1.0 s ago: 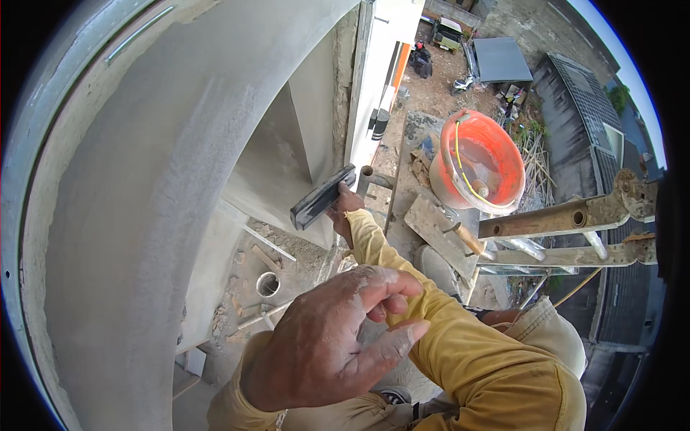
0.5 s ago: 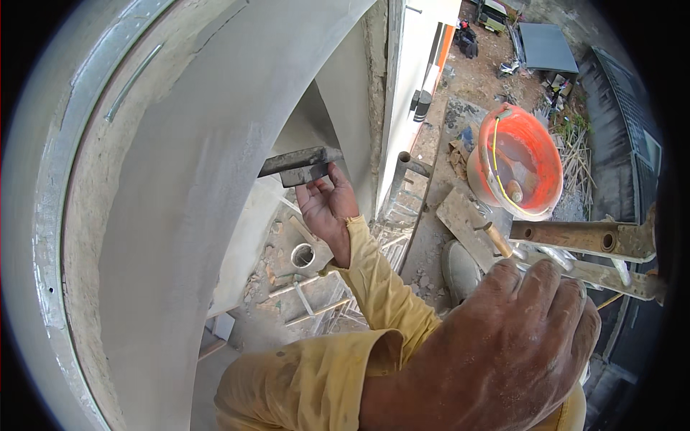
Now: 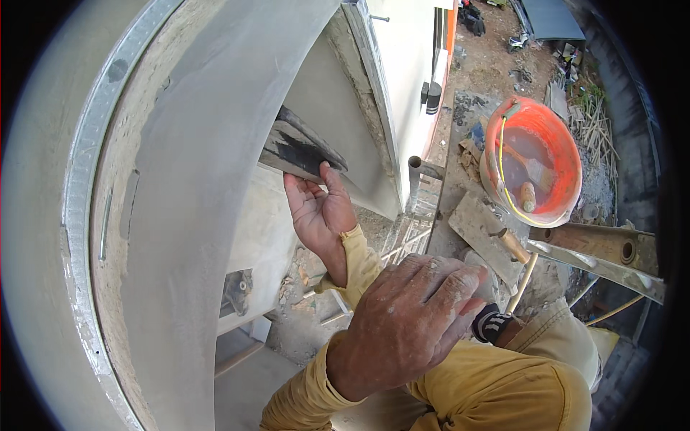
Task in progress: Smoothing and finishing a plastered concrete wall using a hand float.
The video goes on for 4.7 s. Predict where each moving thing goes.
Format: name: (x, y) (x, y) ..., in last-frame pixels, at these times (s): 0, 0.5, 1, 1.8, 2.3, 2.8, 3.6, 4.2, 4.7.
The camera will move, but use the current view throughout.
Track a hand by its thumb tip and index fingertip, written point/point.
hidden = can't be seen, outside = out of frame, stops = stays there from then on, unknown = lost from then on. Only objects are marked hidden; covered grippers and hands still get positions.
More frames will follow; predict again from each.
black hand float: (302, 148) (342, 209) (296, 133) (316, 154) (339, 205) (277, 156) (317, 134) (357, 164) (363, 201)
left hand: (469, 307)/(478, 270) (460, 314)/(469, 275) (453, 357)/(471, 319) (447, 337)/(456, 308) (444, 317)/(451, 288) (445, 323)/(445, 301) (445, 356)/(454, 330) (449, 401)/(461, 370) (428, 365)/(432, 344)
right hand: (330, 174)/(313, 173) (362, 214)/(351, 214) (308, 151)/(329, 121) (326, 171)/(340, 150) (367, 203)/(355, 200) (307, 166)/(290, 157) (330, 160)/(346, 136) (361, 168)/(369, 156) (375, 191)/(371, 194)

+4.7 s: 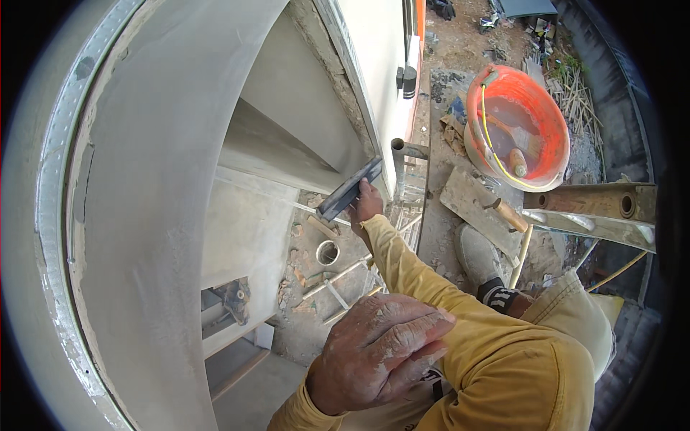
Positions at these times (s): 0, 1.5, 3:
black hand float: (349, 190) (294, 131) (320, 215)
left hand: (442, 346)/(444, 322) (462, 351)/(476, 319) (314, 221)/(309, 218)
right hand: (360, 178)/(356, 181) (306, 155)/(321, 127) (333, 218)/(322, 225)

